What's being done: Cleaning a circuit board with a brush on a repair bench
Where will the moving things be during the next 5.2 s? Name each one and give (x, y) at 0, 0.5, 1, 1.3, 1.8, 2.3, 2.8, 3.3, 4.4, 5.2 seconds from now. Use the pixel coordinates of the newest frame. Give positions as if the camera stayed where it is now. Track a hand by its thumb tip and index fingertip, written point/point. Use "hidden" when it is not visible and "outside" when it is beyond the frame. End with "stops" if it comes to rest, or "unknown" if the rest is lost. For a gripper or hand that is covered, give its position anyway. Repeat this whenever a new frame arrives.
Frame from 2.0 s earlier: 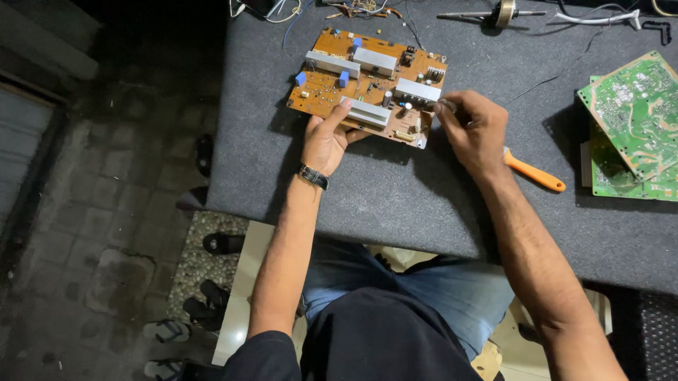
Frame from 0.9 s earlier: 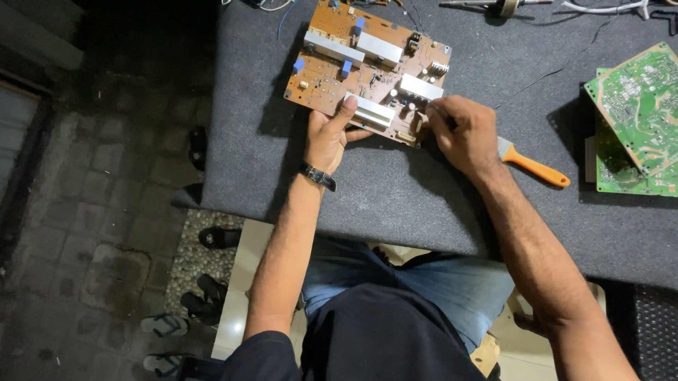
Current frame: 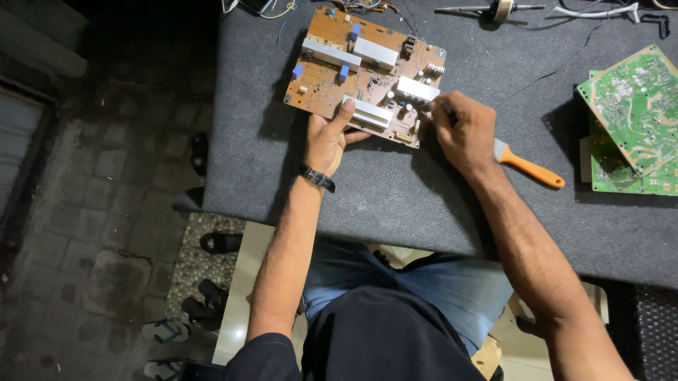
right hand: (437, 107)/(436, 108) (437, 106)/(437, 109) (443, 101)/(441, 104) (438, 104)/(438, 105) (431, 112)/(430, 109) (433, 107)/(434, 108) (437, 106)/(434, 107) (431, 111)/(430, 108) (426, 113)/(424, 111) (427, 114)/(422, 113)

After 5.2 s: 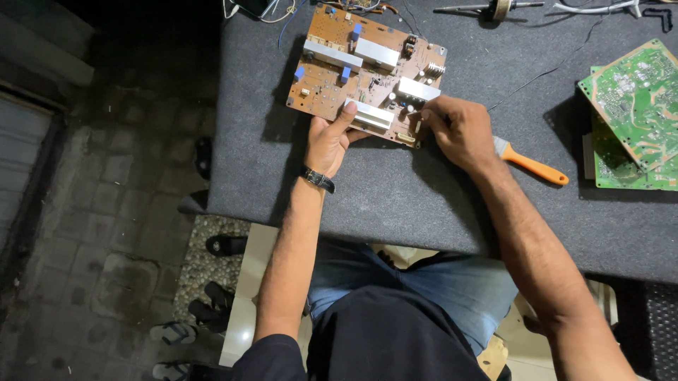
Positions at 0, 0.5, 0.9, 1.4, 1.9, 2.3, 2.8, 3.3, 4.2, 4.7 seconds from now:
right hand: (427, 113)/(422, 113) (432, 110)/(428, 109) (417, 121)/(412, 112) (400, 136)/(398, 131) (411, 128)/(404, 121) (411, 128)/(403, 126) (409, 127)/(405, 123) (410, 124)/(403, 125) (402, 129)/(400, 133) (403, 125)/(402, 131)

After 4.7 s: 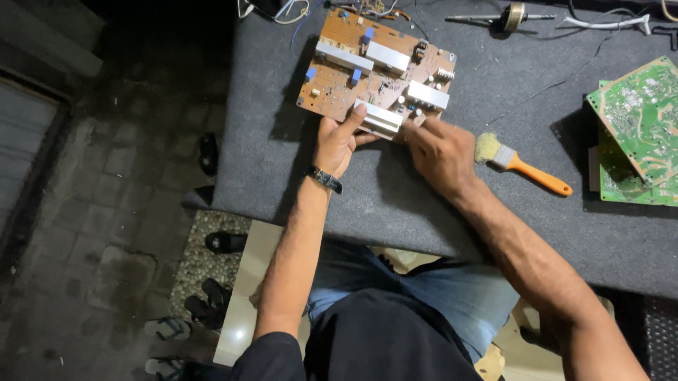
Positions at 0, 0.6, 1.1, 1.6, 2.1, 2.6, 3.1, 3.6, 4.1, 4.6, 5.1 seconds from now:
orange-brown circuit board with heatsinks: (377, 79) (377, 80) (378, 79) (377, 82) (373, 85) (388, 100) (388, 102) (385, 101) (373, 97) (355, 107) (357, 106)
left hand: (365, 100)/(355, 90) (365, 100)/(354, 88) (365, 99)/(354, 88) (340, 95)/(357, 93) (354, 111)/(354, 104) (376, 144)/(395, 155) (354, 111)/(358, 94) (352, 109)/(347, 96) (341, 103)/(335, 97) (327, 122)/(313, 121) (362, 133)/(345, 108)
right hand: (411, 130)/(410, 136) (408, 130)/(414, 138) (408, 136)/(415, 139) (431, 118)/(431, 118) (430, 119)/(430, 115) (434, 114)/(432, 110) (433, 115)/(429, 113) (434, 115)/(430, 113) (443, 111)/(439, 112) (427, 119)/(430, 128) (418, 120)/(429, 126)

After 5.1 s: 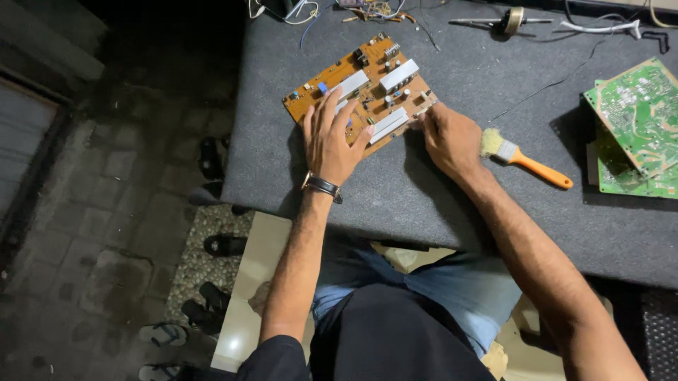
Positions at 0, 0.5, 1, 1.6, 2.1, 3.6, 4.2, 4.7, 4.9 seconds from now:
left hand: (371, 127)/(355, 103) (371, 126)/(363, 118) stops
right hand: (424, 117)/(434, 122) (414, 121)/(425, 128) (411, 126)/(422, 131) (395, 134)/(409, 138) (395, 139)/(407, 142) (384, 140)/(396, 144) (396, 137)/(408, 144) (389, 141)/(405, 150) (388, 142)/(403, 152)

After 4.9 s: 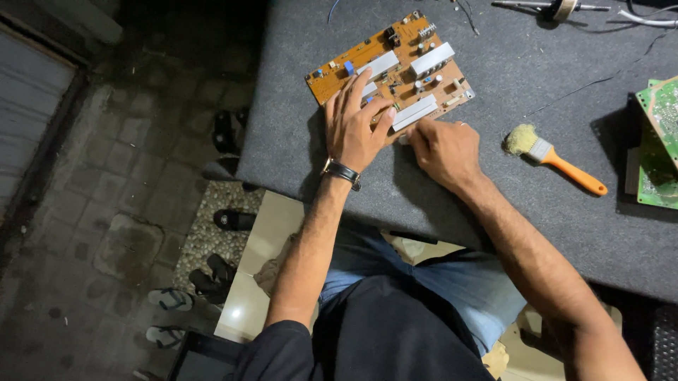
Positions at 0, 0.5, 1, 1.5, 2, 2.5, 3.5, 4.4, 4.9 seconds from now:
small thin metal tool: hidden hidden hidden hidden (420, 124) (451, 106) (459, 102) stops
left hand: (392, 111)/(391, 105) (391, 110)/(390, 105) (383, 104)/(385, 101) (374, 101)/(388, 98) (370, 98)/(384, 97) (429, 281)/(482, 336) (492, 360)/(494, 335) (431, 305)/(400, 292) (436, 307)/(403, 289)
right hand: (413, 130)/(428, 142) (409, 133)/(424, 146) (398, 138)/(410, 147) (395, 143)/(408, 149) (424, 123)/(426, 142) (455, 108)/(456, 111) (465, 106)/(464, 107) stops

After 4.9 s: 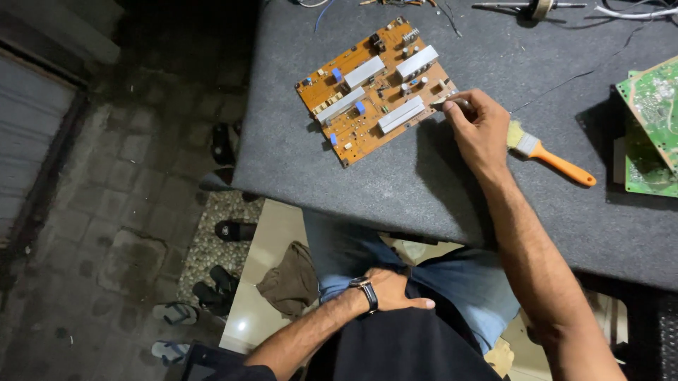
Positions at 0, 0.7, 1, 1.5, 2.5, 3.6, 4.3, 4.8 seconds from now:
small thin metal tool: (443, 102) (459, 98) (461, 100) (462, 99) (462, 96) (447, 103) (446, 105) (435, 111)
left hand: (435, 306)/(403, 290) (437, 308)/(408, 294) (437, 308)/(409, 276) (440, 309)/(400, 298) (441, 314)/(407, 296) (443, 312)/(419, 271) (371, 194)/(363, 192) (391, 134)/(368, 86)
right hand: (448, 104)/(448, 102) (463, 100)/(462, 101) (466, 99)/(466, 101) (468, 98)/(466, 100) (468, 98)/(465, 100) (453, 106)/(452, 107) (449, 105)/(449, 104) (438, 111)/(442, 111)

